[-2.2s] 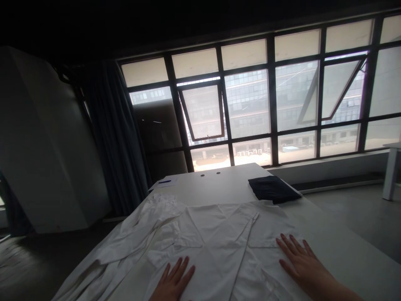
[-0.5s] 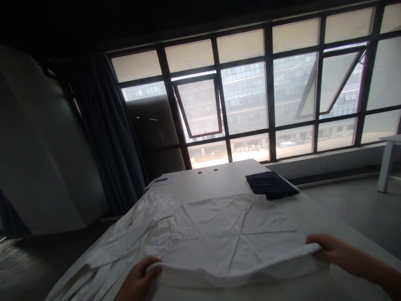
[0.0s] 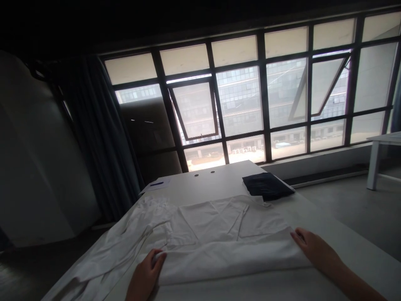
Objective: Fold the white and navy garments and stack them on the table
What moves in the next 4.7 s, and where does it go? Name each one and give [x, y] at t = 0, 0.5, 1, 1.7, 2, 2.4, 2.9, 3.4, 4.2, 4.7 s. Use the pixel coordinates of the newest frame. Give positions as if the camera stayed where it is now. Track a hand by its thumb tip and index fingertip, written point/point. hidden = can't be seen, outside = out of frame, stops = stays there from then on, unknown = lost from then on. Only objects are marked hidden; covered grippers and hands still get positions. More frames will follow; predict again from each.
left hand: [165, 255]/[164, 257] [162, 255]/[162, 256] [160, 258]/[159, 261] [159, 259]/[159, 264] [158, 260]/[159, 265] [174, 253]/[175, 253] [215, 240]/[215, 243] [232, 257]/[233, 243] [239, 266]/[234, 239] [217, 267]/[211, 238]
right hand: [292, 234]/[296, 243] [293, 234]/[296, 240] [297, 235]/[301, 243] [296, 234]/[301, 244] [297, 235]/[301, 243] [294, 229]/[295, 234] [293, 229]/[296, 236] [293, 230]/[295, 236] [235, 263]/[229, 245] [276, 252]/[272, 232]

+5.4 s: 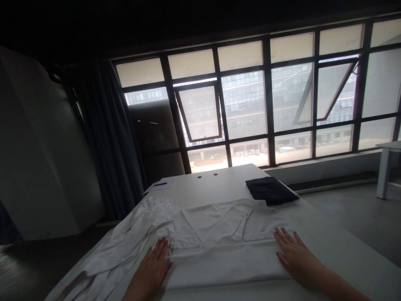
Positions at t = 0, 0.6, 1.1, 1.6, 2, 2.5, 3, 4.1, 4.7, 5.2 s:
white shirt: [229, 242] [229, 242] [229, 249] [232, 264] [233, 264] [233, 263] [233, 258] [236, 270] [236, 269] [232, 268]
left hand: [171, 263]/[170, 244] [206, 265]/[203, 240] [186, 280]/[186, 254] [169, 269]/[171, 264] [179, 227]/[174, 228] [184, 223]/[177, 229] [174, 235]/[170, 237] [222, 274]/[226, 251] [223, 273]/[225, 250] [223, 273]/[227, 253]
right hand: [277, 253]/[271, 235] [254, 264]/[249, 239] [286, 271]/[278, 245] [291, 261]/[293, 265] [277, 216]/[276, 212] [274, 214]/[275, 215] [285, 216]/[281, 216] [306, 249]/[303, 250] [303, 247]/[302, 250] [248, 247]/[239, 235]

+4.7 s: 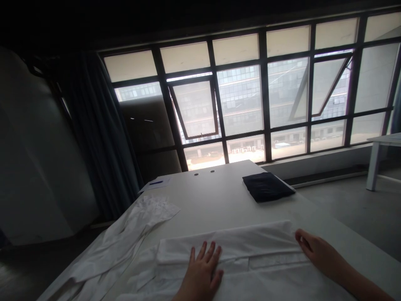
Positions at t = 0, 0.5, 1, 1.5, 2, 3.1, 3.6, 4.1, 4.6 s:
left hand: [220, 272]/[222, 249] [220, 272]/[225, 251] [221, 274]/[223, 251] [221, 273]/[218, 248] [173, 258]/[166, 248] [183, 252]/[171, 239] [215, 266]/[214, 242] [211, 266]/[202, 241] [193, 266]/[175, 247]
right hand: [300, 242]/[299, 245] [246, 245]/[236, 232] [232, 249]/[232, 230] [270, 237]/[271, 223] [274, 236]/[275, 222] [279, 237]/[278, 223] [240, 254]/[230, 234] [233, 249]/[233, 229] [280, 231]/[281, 218]

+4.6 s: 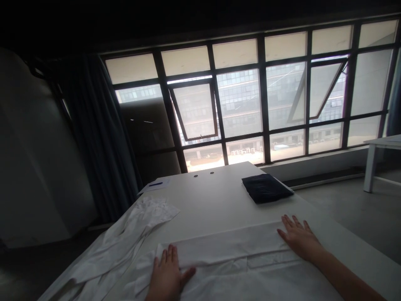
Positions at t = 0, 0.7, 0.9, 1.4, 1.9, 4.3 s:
white shirt: [230, 269] [230, 269] [234, 264] [234, 263] [236, 263] [247, 261]
left hand: [194, 267]/[175, 248] [223, 279]/[223, 253] [214, 271]/[215, 264] [211, 270]/[208, 271] [210, 267]/[209, 266] [179, 255]/[175, 242]
right hand: [279, 232]/[280, 219] [254, 257]/[249, 240] [264, 254]/[263, 253] [288, 256]/[291, 254] [296, 246]/[299, 245] [292, 232]/[290, 230]

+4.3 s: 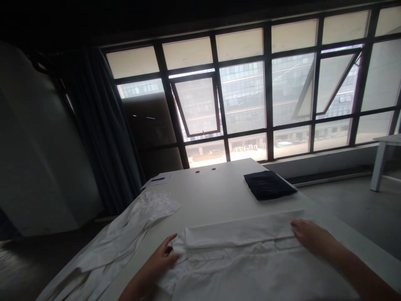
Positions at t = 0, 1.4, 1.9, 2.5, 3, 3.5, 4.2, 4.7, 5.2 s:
white shirt: [247, 258] [256, 258] [260, 257] [264, 257] [278, 256] [282, 258] [283, 259] [278, 258] [278, 258]
left hand: [179, 249]/[176, 236] [186, 241]/[177, 230] [196, 242]/[184, 230] [181, 240]/[182, 236] [232, 280]/[238, 268] [232, 283]/[238, 280] [228, 290]/[226, 294] [207, 269]/[206, 267] [204, 278]/[207, 278]
right hand: [294, 229]/[292, 228] [199, 273]/[196, 246] [206, 234]/[202, 234] [214, 228]/[209, 229] [257, 234]/[255, 231] [246, 285]/[246, 287] [262, 298]/[254, 292] [250, 274]/[241, 274] [249, 285]/[240, 285]

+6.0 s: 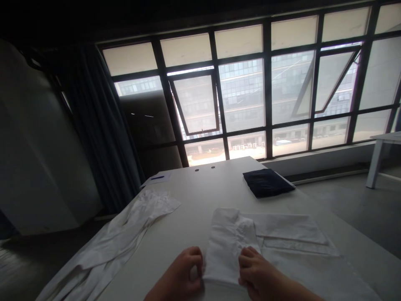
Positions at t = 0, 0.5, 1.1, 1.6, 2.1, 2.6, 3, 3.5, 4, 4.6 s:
left hand: [198, 280]/[201, 278] [213, 276]/[221, 258] [223, 294]/[223, 283] [230, 295]/[226, 292] outside/[249, 290] outside/[246, 291] [212, 224]/[214, 226] [213, 225]/[213, 228] [214, 225]/[215, 228] [211, 228]/[211, 230]
right hand: [251, 288]/[243, 289] [254, 293]/[246, 295] [243, 291]/[246, 288] [243, 296]/[245, 295] [254, 300]/outside [248, 226]/[245, 225] [232, 224]/[231, 227] [232, 221]/[234, 225] [231, 221]/[233, 225] [234, 223]/[238, 228]

